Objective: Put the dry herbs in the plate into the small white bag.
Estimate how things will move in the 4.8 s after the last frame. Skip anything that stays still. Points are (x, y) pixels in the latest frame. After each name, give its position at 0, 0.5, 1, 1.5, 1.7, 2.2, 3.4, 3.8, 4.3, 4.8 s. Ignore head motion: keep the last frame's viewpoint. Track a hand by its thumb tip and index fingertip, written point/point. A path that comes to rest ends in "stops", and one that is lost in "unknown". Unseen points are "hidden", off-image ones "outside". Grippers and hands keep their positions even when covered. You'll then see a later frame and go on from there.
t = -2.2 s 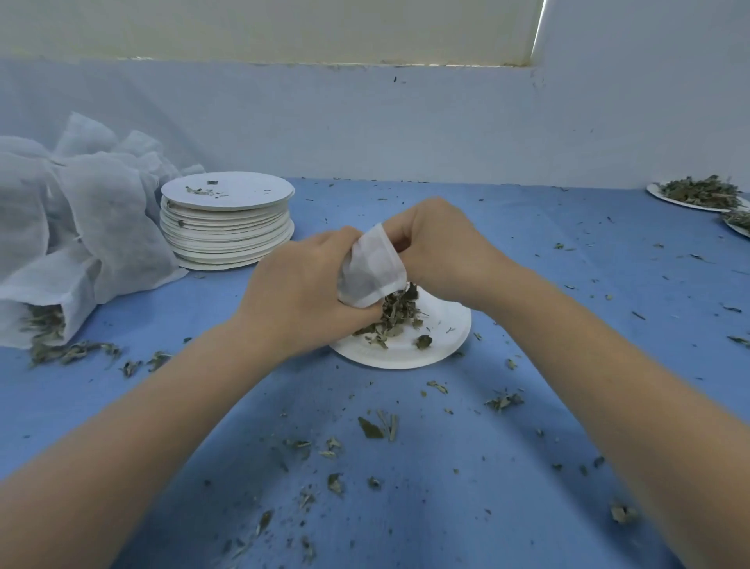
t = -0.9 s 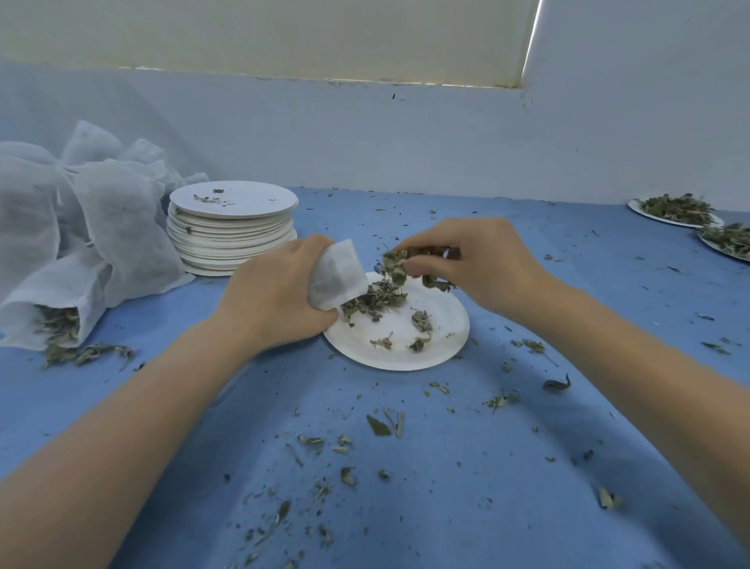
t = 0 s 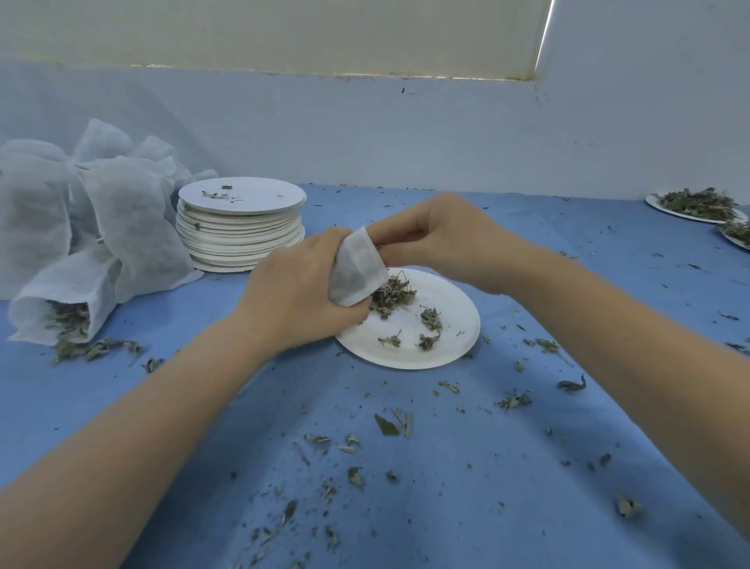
small white fabric bag: (356, 267) (351, 264) (345, 263) (353, 258) (342, 255) (321, 260) (340, 270) (337, 257) (352, 261) (352, 263)
dried green herbs: (395, 297) (395, 297) (395, 297) (395, 297) (395, 297) (370, 290) (367, 255) (420, 335) stops
left hand: (374, 292)/(360, 236) (381, 284)/(359, 247) (368, 289)/(357, 265) (371, 297)/(366, 243) (341, 288)/(346, 249) (312, 287)/(313, 254) (354, 296)/(339, 264) (359, 286)/(348, 245) (377, 283)/(356, 270) (387, 291)/(359, 264)
right hand: (374, 262)/(349, 249) (350, 280)/(357, 296) (347, 273)/(334, 257) (361, 270)/(338, 256) (360, 268)/(335, 247) (339, 291)/(360, 277) (362, 258)/(341, 246) (360, 252)/(329, 270) (347, 275)/(370, 287) (364, 281)/(331, 271)

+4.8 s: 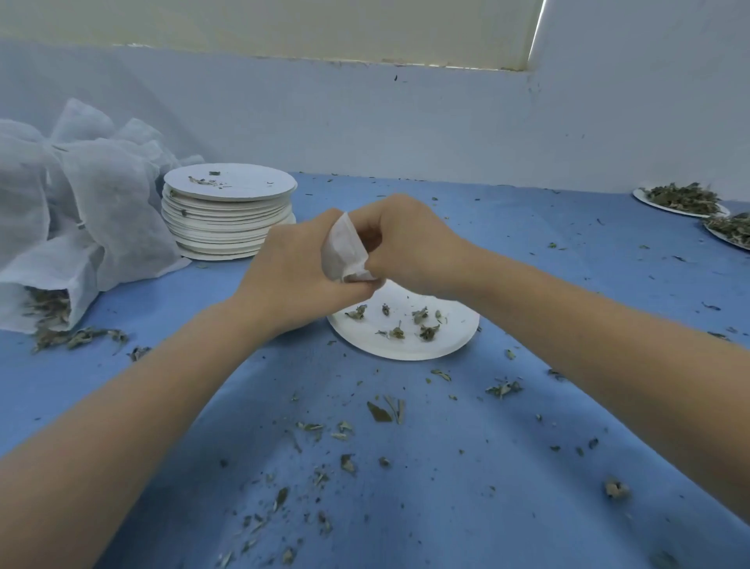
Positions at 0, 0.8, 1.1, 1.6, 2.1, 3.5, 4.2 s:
small white fabric bag: (345, 250) (324, 244) (328, 250) (331, 254) (335, 264) (169, 183) (112, 178)
white paper plate: (403, 313) (403, 313) (403, 313) (403, 313) (403, 313) (322, 225) (227, 179)
dried green herbs: (412, 324) (394, 326) (415, 313) (409, 318) hidden hidden hidden
left hand: (380, 279)/(351, 251) (339, 260)/(320, 231) (340, 267)/(325, 231) (343, 272)/(334, 235) (346, 279)/(339, 242) (210, 213)/(163, 198) (171, 216)/(78, 207)
right hand: (356, 269)/(323, 258) (367, 300)/(366, 305) (387, 320)/(385, 326) (379, 332)/(373, 314) (392, 305)/(380, 312) (299, 278)/(374, 201) (174, 191)/(264, 166)

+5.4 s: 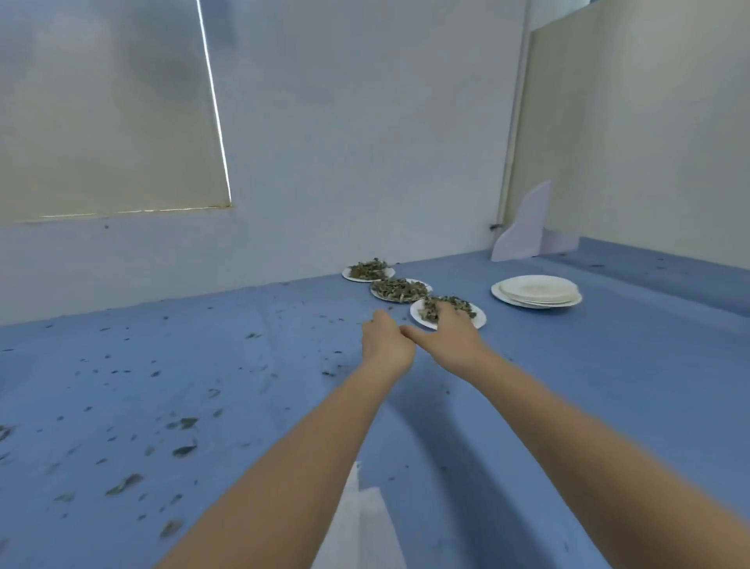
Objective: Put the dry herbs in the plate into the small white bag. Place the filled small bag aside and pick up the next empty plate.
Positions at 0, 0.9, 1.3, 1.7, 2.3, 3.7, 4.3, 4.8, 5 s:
white paper plate: (449, 314) (446, 310) (370, 320) (93, 402) outside outside stops
small white drawstring bag: (341, 526) (341, 526) (341, 526) (341, 526) (341, 526) (137, 422) (84, 361) (27, 399) outside
heap of dried green herbs: (448, 309) (446, 304) (370, 314) (104, 390) (8, 451) outside stops
left hand: (397, 332)/(380, 313) (447, 332)/(401, 289) (369, 349)/(322, 304) (112, 436)/(24, 386) (41, 493)/outside (177, 304)/(176, 310) (146, 383)/(100, 277) (45, 428)/(58, 357) outside
right hand: (397, 324)/(434, 306) (433, 322)/(472, 310) (357, 337)/(405, 307) (84, 429)/(183, 367) (10, 477)/(119, 396) (151, 333)/(176, 339) (104, 338)/(70, 357) (6, 349)/outside outside

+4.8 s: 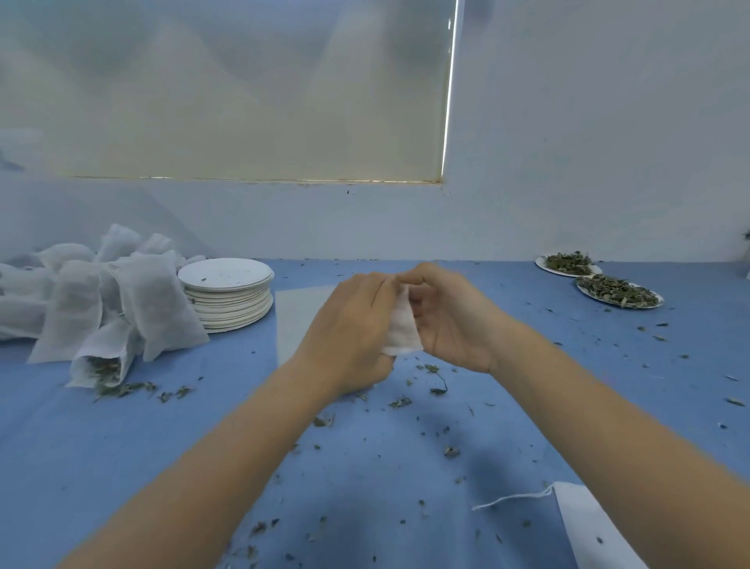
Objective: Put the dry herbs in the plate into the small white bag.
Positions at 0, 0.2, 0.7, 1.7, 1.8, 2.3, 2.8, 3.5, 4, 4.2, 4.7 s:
small white drawstring bag: (398, 321) (341, 341) (278, 347) (296, 332) (299, 333) (299, 338) (295, 333) (304, 335) (291, 324) (286, 326) (289, 333)
heap of dried green herbs: (321, 351) (321, 351) (321, 351) (315, 344) (314, 348) (304, 355) (304, 355) (304, 355) (304, 355) (304, 355) (318, 345)
left hand: (376, 344)/(391, 294) (331, 355)/(336, 308) (284, 358)/(280, 318) (306, 344)/(293, 308) (309, 345)/(298, 309) (315, 343)/(304, 311) (313, 340)/(303, 314) (319, 347)/(314, 308) (290, 341)/(293, 296) (282, 343)/(285, 302) (287, 349)/(288, 310)
right hand: (392, 281)/(365, 300) (329, 280)/(295, 317) (333, 345)/(342, 322) (317, 320)/(308, 317) (309, 327)/(297, 323) (302, 330)/(297, 311) (305, 336)/(299, 321) (303, 332)/(290, 330) (309, 319)/(299, 310) (312, 359)/(320, 332) (330, 327)/(331, 319)

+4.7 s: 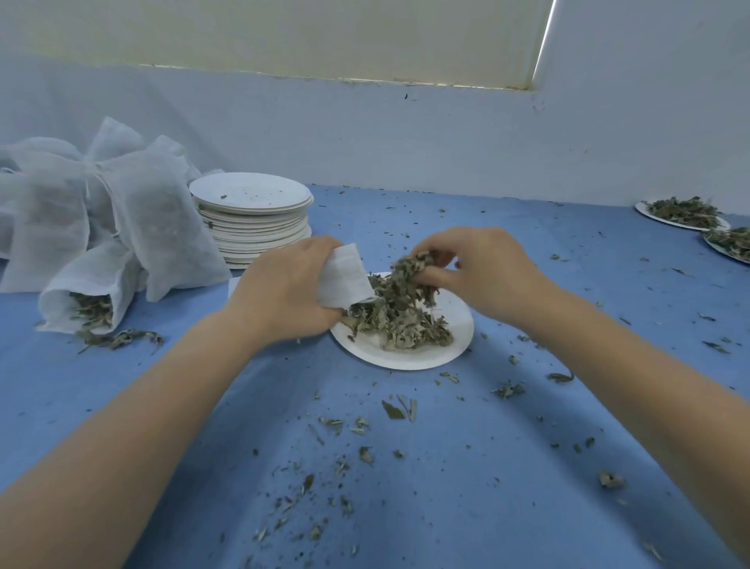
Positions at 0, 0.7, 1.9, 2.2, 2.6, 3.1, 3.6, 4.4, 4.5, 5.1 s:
small white drawstring bag: (345, 277) (354, 271) (328, 255) (331, 265) (345, 275) (344, 265) (357, 269) (357, 266) (356, 267) (351, 269)
heap of dried green herbs: (402, 300) (397, 322) (397, 322) (391, 306) (390, 289) (393, 303) (398, 320) (398, 320) (398, 320) (392, 264)
left hand: (340, 299)/(341, 245) (372, 295)/(359, 246) (323, 282)/(319, 229) (326, 290)/(322, 246) (337, 298)/(338, 245) (362, 282)/(351, 246) (372, 287)/(363, 235) (376, 283)/(355, 233) (375, 284)/(352, 233) (351, 291)/(344, 237)
right hand: (406, 272)/(405, 262) (357, 266)/(347, 254) (351, 299)/(362, 266) (372, 274)/(373, 266) (359, 259)/(354, 242) (360, 258)/(356, 242) (361, 270)/(350, 260) (360, 254)/(354, 249) (361, 245)/(351, 257) (383, 259)/(380, 245)

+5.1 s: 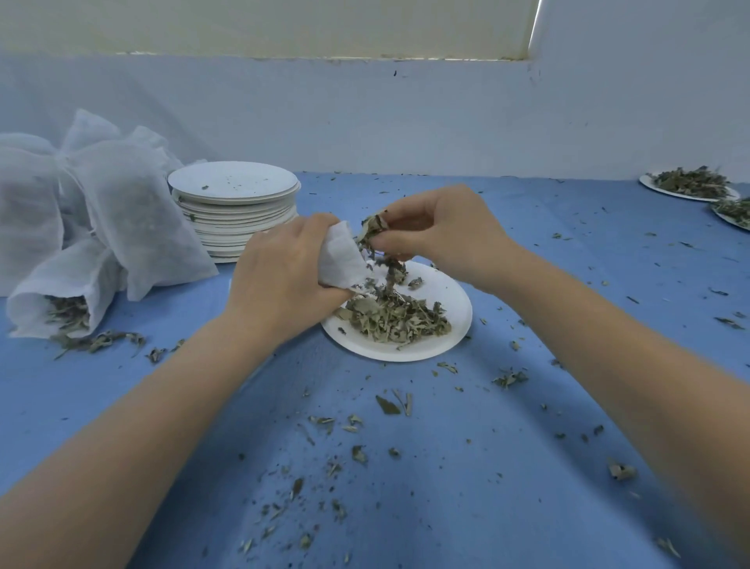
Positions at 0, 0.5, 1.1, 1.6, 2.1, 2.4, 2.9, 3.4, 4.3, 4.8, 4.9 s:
white paper plate: (396, 313) (396, 313) (396, 313) (396, 313) (396, 313) (396, 313) (396, 313) (396, 313) (396, 313) (399, 319) (423, 326)
small white drawstring bag: (340, 257) (350, 258) (348, 247) (328, 244) (334, 254) (348, 257) (345, 246) (347, 247) (315, 231) stops
heap of dried green herbs: (379, 249) (389, 312) (389, 312) (389, 312) (403, 258) (382, 300) (382, 300) (382, 300) (375, 303) (384, 318) (409, 327)
left hand: (341, 281)/(331, 223) (371, 273)/(345, 232) (373, 275)/(357, 196) (323, 270)/(318, 219) (325, 280)/(324, 227) (353, 281)/(341, 230) (364, 269)/(347, 225) (363, 273)/(349, 224) (325, 248)/(305, 211) (315, 242)/(300, 213) (319, 245)/(303, 210)
right hand: (372, 245)/(368, 230) (353, 263)/(338, 282) (350, 249)/(360, 272) (367, 339)/(380, 282) (409, 246)/(401, 239) (360, 254)/(350, 251) (342, 239)/(325, 226) (356, 249)/(342, 233) (376, 278)/(370, 276) (353, 276)/(334, 271) (370, 280)/(353, 275)

